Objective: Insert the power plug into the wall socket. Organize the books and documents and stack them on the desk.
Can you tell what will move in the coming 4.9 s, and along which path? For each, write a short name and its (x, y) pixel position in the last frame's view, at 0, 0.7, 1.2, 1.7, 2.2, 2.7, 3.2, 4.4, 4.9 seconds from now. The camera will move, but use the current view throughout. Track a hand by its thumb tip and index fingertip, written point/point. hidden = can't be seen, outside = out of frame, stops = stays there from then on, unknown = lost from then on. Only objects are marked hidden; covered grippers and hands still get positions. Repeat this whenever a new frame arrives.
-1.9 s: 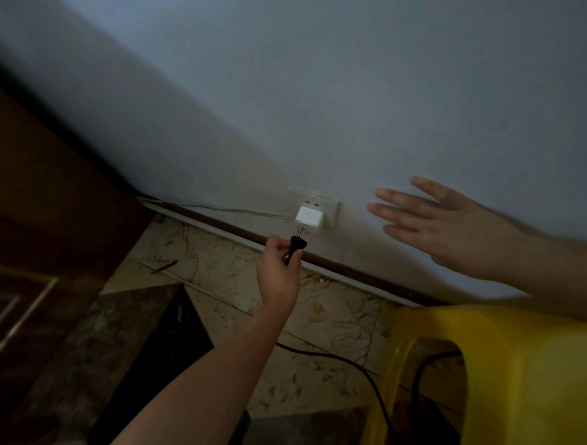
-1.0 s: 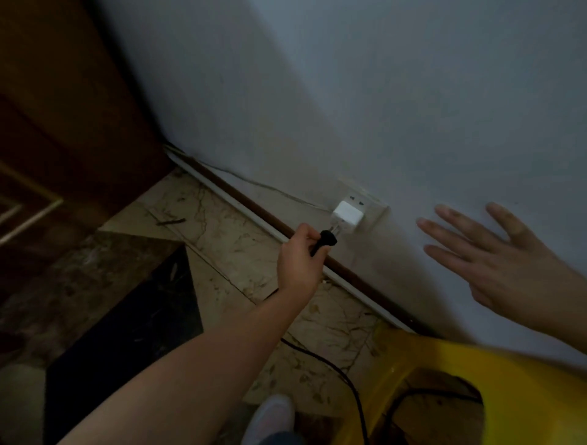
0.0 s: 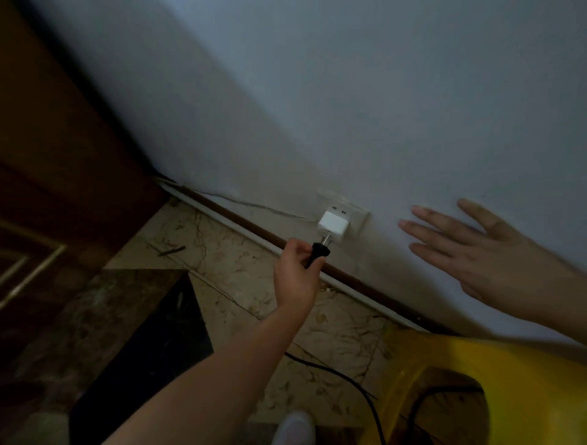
black power plug: (319, 250) (321, 249) (325, 240) stops
left hand: (320, 256)/(312, 253) (321, 255)/(315, 251) (326, 249)/(318, 246) (338, 269)/(306, 227) unknown
right hand: (477, 275)/(421, 239) (473, 279)/(420, 240) (468, 276)/(415, 240) (432, 309)/(395, 243) unknown

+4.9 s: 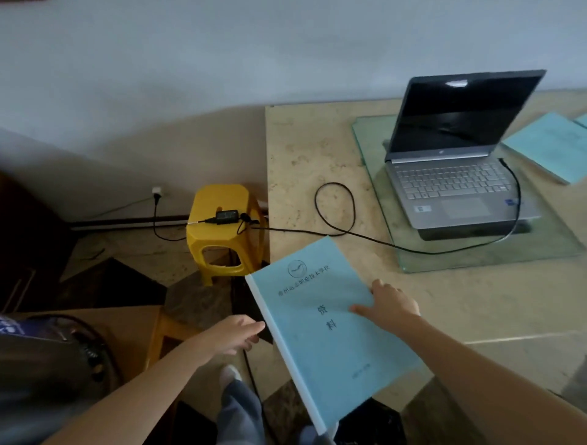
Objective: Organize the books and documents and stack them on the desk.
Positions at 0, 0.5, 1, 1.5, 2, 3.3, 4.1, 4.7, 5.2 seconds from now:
blue book with white spine: (328, 326) (320, 322) (315, 317) (348, 274) (467, 301) outside (570, 267) stops
teal document booklet: (553, 147) (553, 147) (553, 147) (553, 147) (553, 147) (553, 147) (553, 147) (525, 158) (585, 124)
left hand: (265, 319)/(260, 327) (288, 306)/(270, 301) (296, 314)/(295, 301) (375, 259)/(374, 240) (498, 269)/(484, 259) outside (580, 160)/(569, 165) (525, 134)/(498, 136) outside
right hand: (349, 305)/(374, 291) (366, 319)/(375, 311) (361, 327)/(371, 319) (410, 301)/(400, 297) (576, 325)/(573, 327) outside outside outside outside

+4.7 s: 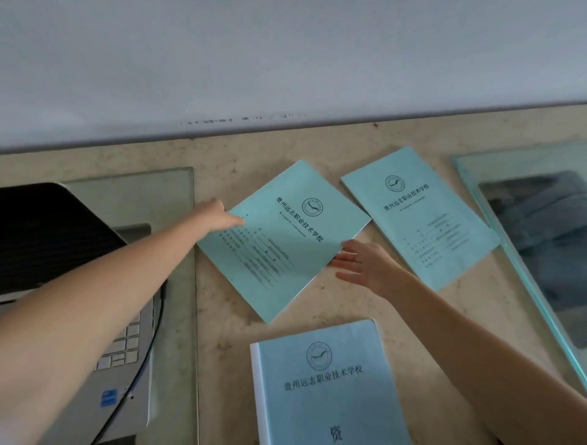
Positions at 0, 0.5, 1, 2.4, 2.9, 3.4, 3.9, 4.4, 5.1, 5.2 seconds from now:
teal document booklet: (280, 239) (273, 232) (318, 347) (340, 423) (315, 399) stops
teal document booklet: (420, 216) (420, 216) (420, 216) (420, 216) (420, 216) (420, 216) (416, 218) (414, 230) (398, 338) (382, 368)
left hand: (244, 219)/(221, 215) (248, 249)/(259, 250) outside/(274, 435) outside/(259, 411) (354, 362)/(329, 307) (415, 257)/(382, 232) (391, 202)/(384, 204) (406, 219)/(393, 219) (380, 331)/(373, 310) (355, 368)/(345, 341)
right hand: (340, 246)/(333, 248) (325, 262)/(320, 276) (384, 347)/(379, 333) (397, 428)/(401, 395) (471, 362)/(472, 326) (496, 235)/(493, 221) (450, 212)/(453, 196) (443, 229)/(453, 202) (447, 293)/(436, 293) (437, 320)/(421, 312)

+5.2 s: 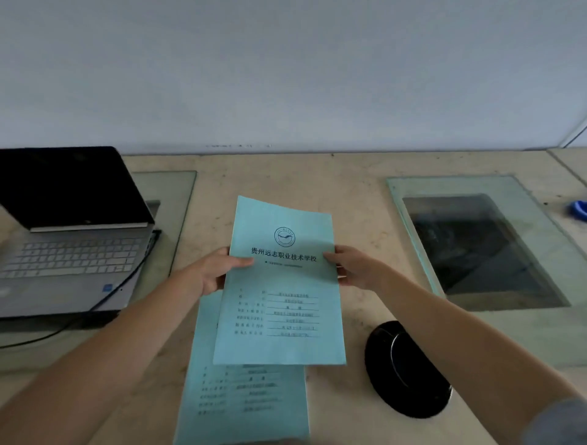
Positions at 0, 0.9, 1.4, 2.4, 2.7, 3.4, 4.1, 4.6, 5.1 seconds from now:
teal document booklet: (243, 396) hidden hidden hidden (223, 200) (221, 199) hidden hidden hidden
teal document booklet: (282, 284) (253, 355) (254, 355) (253, 317) (240, 257) (239, 251) (234, 201) (231, 185) (233, 180)
left hand: (253, 265)/(256, 259) (194, 329)/(191, 312) (209, 324)/(210, 317) (216, 288)/(216, 271) (194, 253)/(192, 230) (189, 263)/(191, 247) (197, 186)/(196, 182) (200, 176)/(201, 172) (204, 165)/(204, 173)
right hand: (322, 256)/(317, 255) (297, 318)/(300, 315) (295, 316)/(304, 312) (287, 280)/(295, 273) (274, 240)/(282, 223) (282, 249)/(277, 234) (271, 188)/(269, 184) (257, 168)/(258, 170) (260, 166)/(261, 171)

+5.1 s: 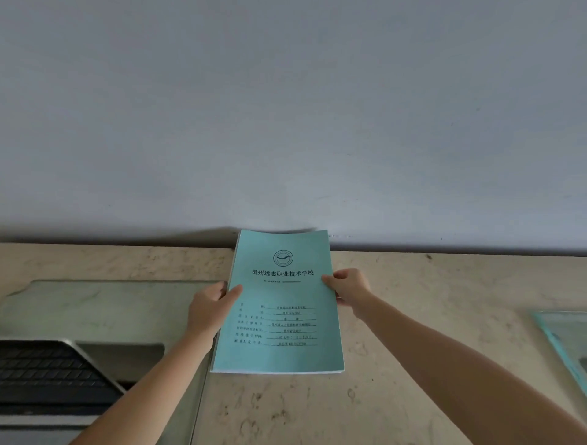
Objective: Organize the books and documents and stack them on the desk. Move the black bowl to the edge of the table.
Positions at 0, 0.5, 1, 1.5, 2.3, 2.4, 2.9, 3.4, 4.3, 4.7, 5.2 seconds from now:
teal document booklet: (281, 301) (280, 277) stops
left hand: (240, 287)/(239, 299) (297, 324)/(269, 283) outside outside outside outside outside outside unknown
right hand: (323, 277)/(323, 285) (378, 316)/(387, 284) outside unknown

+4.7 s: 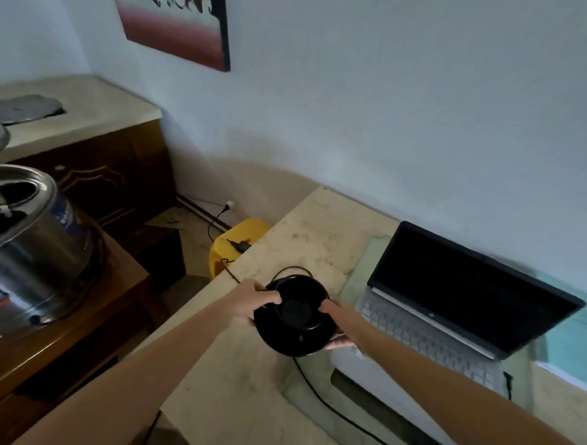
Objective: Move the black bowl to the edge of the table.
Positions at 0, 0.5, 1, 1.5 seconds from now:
black bowl with saucer: (294, 315) (309, 233) (324, 202) (333, 196)
left hand: (281, 299)/(273, 300) (302, 220)/(299, 221) (318, 193)/(314, 194) (328, 189)/(326, 194)
right hand: (317, 307)/(317, 306) (327, 233)/(330, 240) (340, 202)/(339, 212) (347, 193)/(347, 206)

